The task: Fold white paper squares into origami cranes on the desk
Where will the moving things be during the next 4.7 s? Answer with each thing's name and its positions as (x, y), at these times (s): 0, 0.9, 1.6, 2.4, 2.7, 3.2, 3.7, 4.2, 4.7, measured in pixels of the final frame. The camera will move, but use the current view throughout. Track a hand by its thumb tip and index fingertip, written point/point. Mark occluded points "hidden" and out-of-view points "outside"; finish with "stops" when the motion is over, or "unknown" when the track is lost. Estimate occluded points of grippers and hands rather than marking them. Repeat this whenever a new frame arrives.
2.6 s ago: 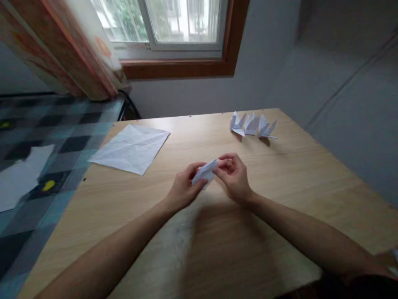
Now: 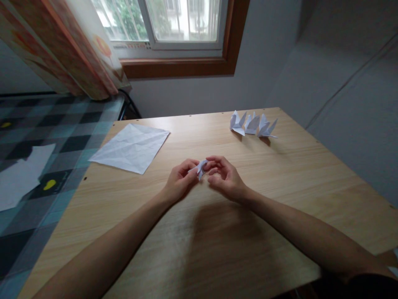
white origami crane: (201, 169) (208, 163) (204, 162) (213, 167) (206, 176) (206, 181) (208, 161) (208, 156) (208, 155)
left hand: (197, 169)/(199, 174) (209, 177)/(204, 178) unknown
right hand: (207, 179)/(207, 161) (212, 169)/(216, 166) (205, 179)/(212, 173) (211, 175)/(215, 176) (203, 189)/(209, 181) (206, 182)/(212, 188) (229, 157)/(231, 163) (233, 154)/(236, 157) (235, 152)/(237, 154)

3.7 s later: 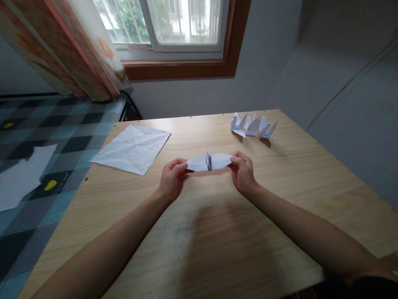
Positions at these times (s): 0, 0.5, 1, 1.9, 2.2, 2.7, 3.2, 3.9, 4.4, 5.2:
white origami crane: (209, 163) (209, 157) (209, 156) (239, 131) stops
creased white paper square: (134, 149) (134, 149) (134, 149) (134, 149) (134, 149) (184, 171) (210, 187) (208, 187) (206, 183) (205, 171)
left hand: (188, 166)/(187, 170) (185, 160)/(182, 164) (184, 158)/(180, 163) (186, 160)/(183, 164) (168, 151)/(164, 147) (209, 180)/(198, 166) (207, 184)/(198, 159) (190, 235)/(200, 188) (181, 211)/(199, 190) (177, 182)/(176, 167)
right hand: (230, 159)/(232, 165) (234, 156)/(237, 159) (236, 153)/(238, 156) (252, 135)/(252, 139) (256, 138)/(263, 137) (249, 146)/(258, 136) (208, 191)/(207, 162) (239, 220)/(221, 180) (237, 218)/(219, 193) (230, 174)/(226, 163)

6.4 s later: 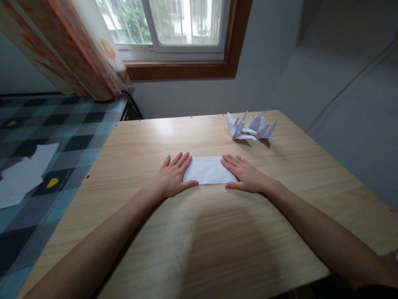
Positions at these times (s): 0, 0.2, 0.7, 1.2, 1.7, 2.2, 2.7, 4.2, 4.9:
creased white paper square: (209, 170) (203, 168) (197, 169) (197, 168) (197, 169) (194, 163) (193, 165) (200, 161) (198, 173)
left hand: (196, 181)/(191, 157) (192, 178)/(192, 159) (204, 188)/(201, 184) (205, 189)/(199, 185) (204, 188)/(198, 185) (197, 178)/(194, 182) (193, 175)/(204, 169) (193, 163)/(190, 153) (193, 178)/(199, 166)
right hand: (224, 185)/(220, 162) (223, 185)/(219, 175) (217, 192)/(219, 197) (215, 194)/(219, 197) (215, 191)/(216, 198) (213, 179)/(210, 170) (214, 176)/(207, 172) (213, 191)/(209, 176) (214, 182)/(208, 177)

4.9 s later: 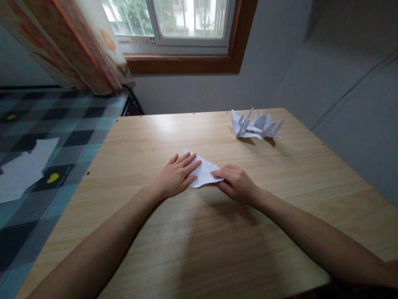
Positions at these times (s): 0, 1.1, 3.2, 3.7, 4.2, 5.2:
creased white paper square: (200, 171) (200, 169) (208, 170) (211, 169) (214, 167) (215, 169)
left hand: (195, 176)/(201, 164) (204, 187)/(209, 173) (216, 186)/(207, 148) unknown
right hand: (217, 181)/(211, 176) (225, 181)/(224, 184) (205, 173)/(207, 156) (200, 177)/(205, 161) (213, 169)/(213, 154) (215, 162)/(218, 155)

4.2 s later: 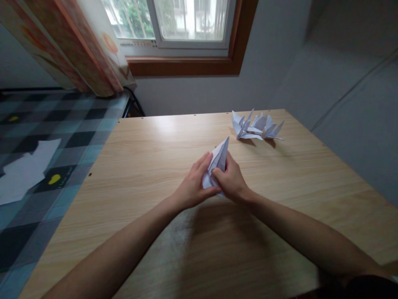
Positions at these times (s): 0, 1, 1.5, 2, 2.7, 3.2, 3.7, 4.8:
creased white paper square: (216, 168) (216, 170) (219, 165) (214, 166) (211, 164) (209, 169) (217, 167) (208, 177)
left hand: (219, 190)/(214, 154) (213, 178)/(206, 158) (206, 167)/(198, 153) (212, 175)/(204, 153) (199, 172)/(201, 152) (200, 166)/(186, 155) (209, 176)/(209, 164) (205, 180)/(206, 178)
right hand: (214, 170)/(214, 155) (216, 163)/(219, 156) (226, 155)/(228, 152) (210, 164)/(213, 159) (215, 164)/(216, 153) (210, 165)/(214, 159) (214, 163)/(222, 155) (203, 182)/(201, 158)

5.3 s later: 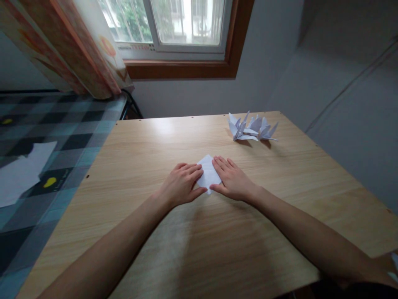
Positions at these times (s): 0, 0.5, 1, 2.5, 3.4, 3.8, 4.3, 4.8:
left hand: (205, 189)/(205, 177) (205, 190)/(203, 180) (200, 178)/(197, 182) (199, 176)/(198, 170) (198, 183)/(203, 166) (200, 180)/(204, 166) (203, 185)/(203, 166) (203, 186)/(203, 166)
right hand: (208, 186)/(210, 162) (213, 184)/(210, 173) (211, 183)/(219, 180) (207, 199)/(210, 205) (224, 169)/(216, 169) (218, 167)/(218, 171) (208, 179)/(205, 179) (219, 172)/(213, 173)

